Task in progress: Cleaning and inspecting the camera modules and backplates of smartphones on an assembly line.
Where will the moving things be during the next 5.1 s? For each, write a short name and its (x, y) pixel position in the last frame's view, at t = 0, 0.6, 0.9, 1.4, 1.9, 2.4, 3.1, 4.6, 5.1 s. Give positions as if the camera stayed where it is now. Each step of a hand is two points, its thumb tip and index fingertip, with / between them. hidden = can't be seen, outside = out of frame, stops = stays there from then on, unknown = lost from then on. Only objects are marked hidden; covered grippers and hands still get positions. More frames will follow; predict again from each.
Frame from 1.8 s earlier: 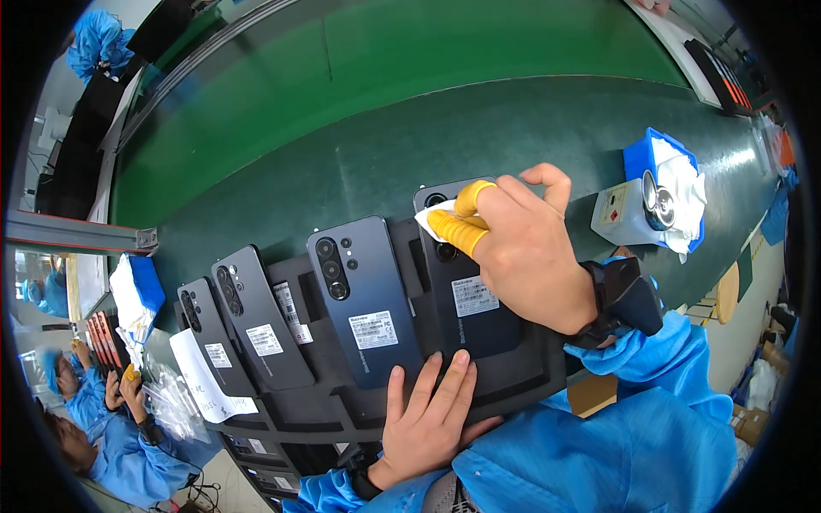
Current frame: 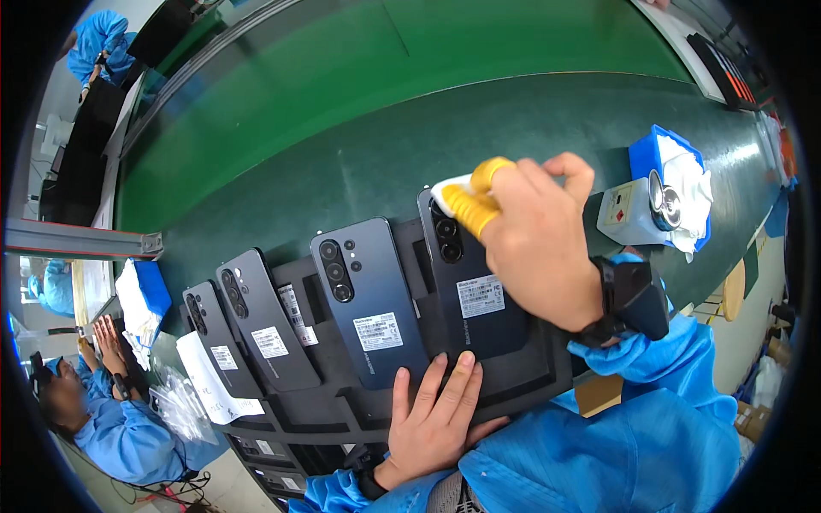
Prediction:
small white cleaning wipe: (449, 192) (427, 188) (431, 202) (437, 245) (439, 255) (440, 178) (435, 246) (686, 178) (667, 186)
right hand: (472, 213)/(471, 197) (466, 211)/(452, 200) (465, 238)/(464, 224) (470, 265)/(464, 255) (476, 272)/(461, 255) (462, 227)/(459, 213) (468, 275)/(445, 258) (693, 235)/(689, 193) (689, 226)/(688, 204)

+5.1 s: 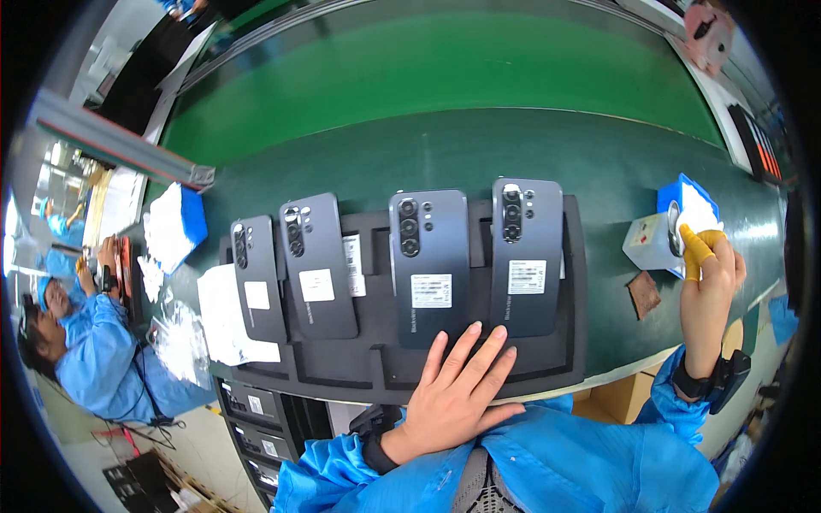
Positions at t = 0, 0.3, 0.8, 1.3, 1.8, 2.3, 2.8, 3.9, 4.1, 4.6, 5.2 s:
small white cleaning wipe: (684, 224) (584, 211) (411, 227) (404, 241) (406, 216) (418, 182) (422, 217) (399, 224) (419, 175) (407, 261) (412, 172)
left hand: (514, 407)/(502, 351) (468, 400)/(446, 349) (471, 393)/(447, 343) (470, 392)/(450, 345) unknown
right hand: (698, 260)/(699, 242) (619, 249)/(606, 221) (445, 245)/(437, 237) (438, 257)/(431, 251) (439, 237)/(437, 228) (439, 203)/(445, 201) (471, 228)/(448, 218) (432, 234)/(431, 225) (437, 187)/(448, 190) (433, 288)/(419, 271) (436, 191)/(420, 181)

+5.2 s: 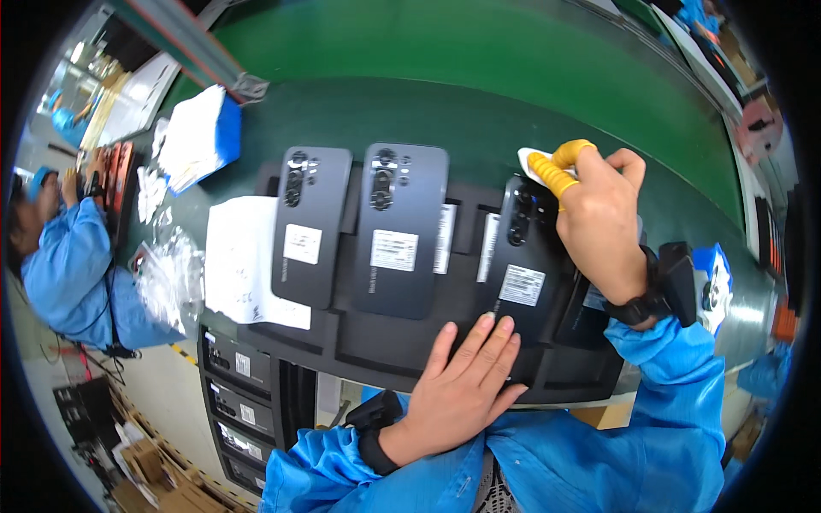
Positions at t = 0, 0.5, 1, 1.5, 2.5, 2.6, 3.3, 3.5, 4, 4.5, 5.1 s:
small white cleaning wipe: (532, 162) (384, 179) (384, 148) (382, 204) (392, 154) (384, 169) (398, 133) (371, 165) (391, 207) (398, 128) (294, 168)
left hand: (518, 391)/(513, 342) (441, 362)/(416, 308) (431, 355)/(414, 308) (428, 351)/(414, 311) (426, 352)/(415, 313) (426, 352)/(415, 313) (423, 353)/(413, 316) (424, 354)/(414, 317) (424, 354)/(416, 316) (425, 355)/(414, 313) (366, 321)/(338, 281)
right hand: (551, 188)/(538, 173) (418, 201)/(415, 195) (407, 179)/(407, 169) (429, 222)/(410, 214) (419, 173)/(423, 170) (415, 183)/(418, 180) (414, 140)/(423, 142) (397, 174)/(406, 173) (423, 231)/(416, 214) (415, 140)/(422, 138) (323, 172)/(316, 167)

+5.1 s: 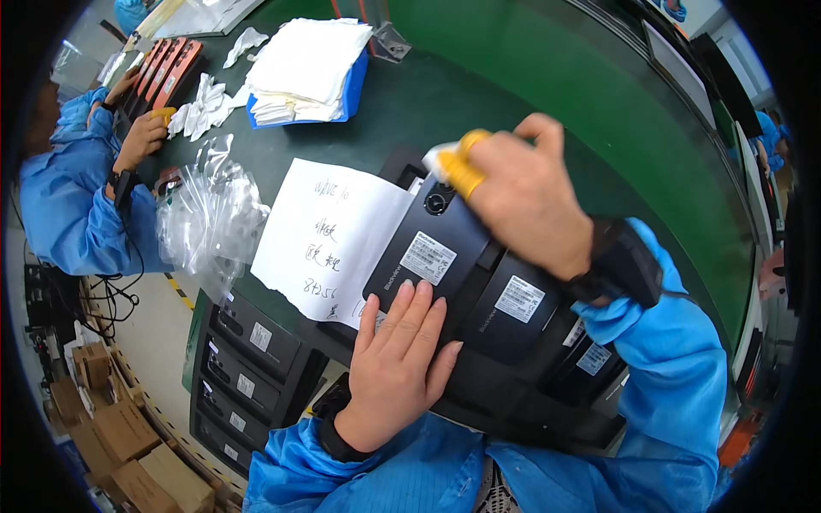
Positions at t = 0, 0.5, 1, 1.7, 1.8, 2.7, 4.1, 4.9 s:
small white cleaning wipe: (437, 160) (453, 141) (475, 170) (468, 148) (478, 154) (480, 163) (439, 160) (453, 184)
right hand: (471, 183)/(464, 172) (478, 159)/(466, 143) (501, 193)/(501, 186) (496, 176)/(479, 158) (504, 183)/(485, 163) (520, 181)/(492, 167) (467, 190)/(467, 179) (467, 223)/(469, 207)

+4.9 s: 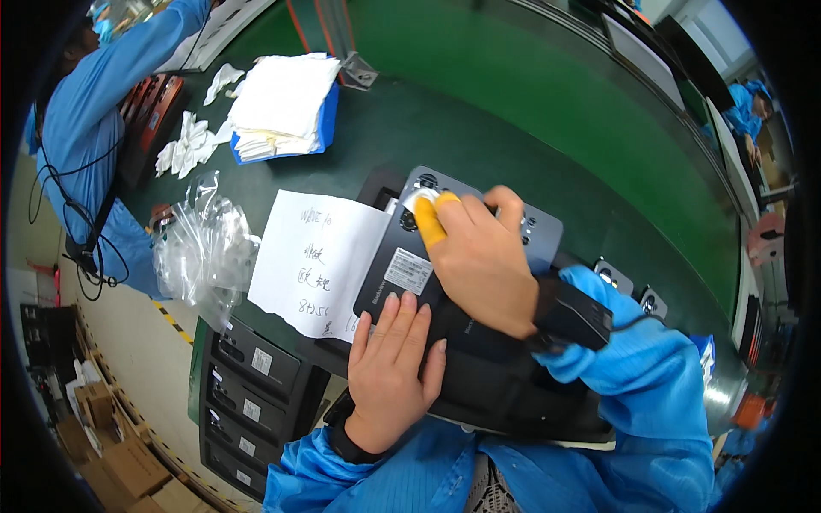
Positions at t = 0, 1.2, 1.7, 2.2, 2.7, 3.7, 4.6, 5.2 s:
small white cleaning wipe: (422, 200) (458, 181) (436, 261) (378, 271) (495, 188) (475, 193) (503, 297) (510, 363)
dark blue smartphone: (416, 254) (416, 254) (416, 254) (416, 254) (416, 254) (416, 254) (416, 254) (407, 237)
left hand: (434, 343)/(425, 307) (421, 329)/(411, 294) (347, 360)/(348, 320) (270, 379)/(286, 314) (400, 332)/(380, 297) unknown
right hand: (438, 234)/(438, 219) (488, 208)/(475, 198) (448, 300)/(442, 281) (397, 306)/(390, 299) (519, 217)/(502, 206) (494, 235)/(484, 221) (525, 326)/(514, 317) (536, 385)/(513, 369)

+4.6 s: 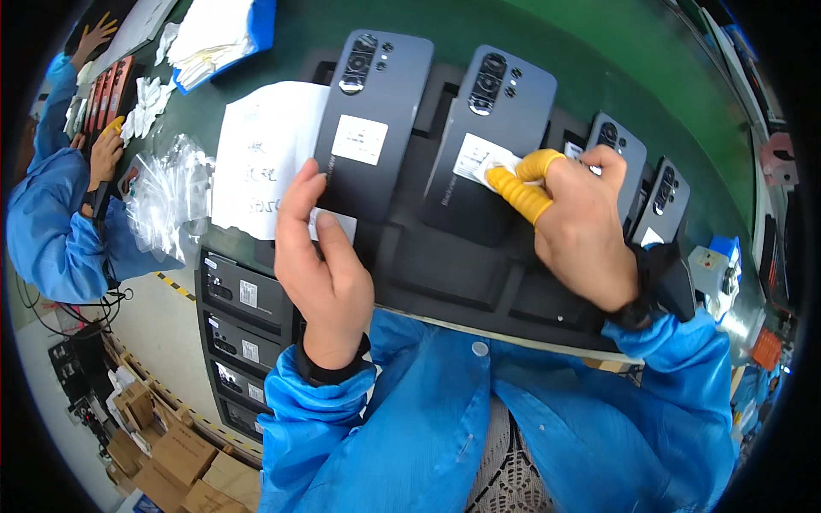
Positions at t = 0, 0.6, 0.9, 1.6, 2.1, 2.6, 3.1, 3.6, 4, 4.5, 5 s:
small white cleaning wipe: (494, 168) (513, 253) (498, 240) (498, 239) (508, 239) (508, 233) (508, 234) (509, 236) (511, 235) (507, 236) (525, 237)
dark blue smartphone: (369, 124) (369, 115) (354, 98) (314, 149) (279, 124) (260, 121) (259, 105) (278, 98) (330, 109) (307, 109) (395, 87)
left hand: (320, 218)/(317, 178) (348, 128)/(322, 103) (338, 131)/(336, 119) (315, 168)/(300, 146) (256, 150)/(289, 103) (249, 158)/(289, 108) (217, 141)/(250, 86) (228, 133)/(266, 88) (335, 159)/(324, 123) (256, 123)/(268, 109) (355, 94)/(354, 84)
right hand: (527, 204)/(511, 192) (550, 282)/(518, 260) (534, 276)/(503, 250) (533, 271)/(506, 250) (537, 269)/(512, 251) (542, 272)/(516, 245) (540, 268)/(516, 245) (539, 266)/(515, 245) (541, 266)/(516, 247) (537, 266)/(515, 247) (549, 262)/(533, 245)

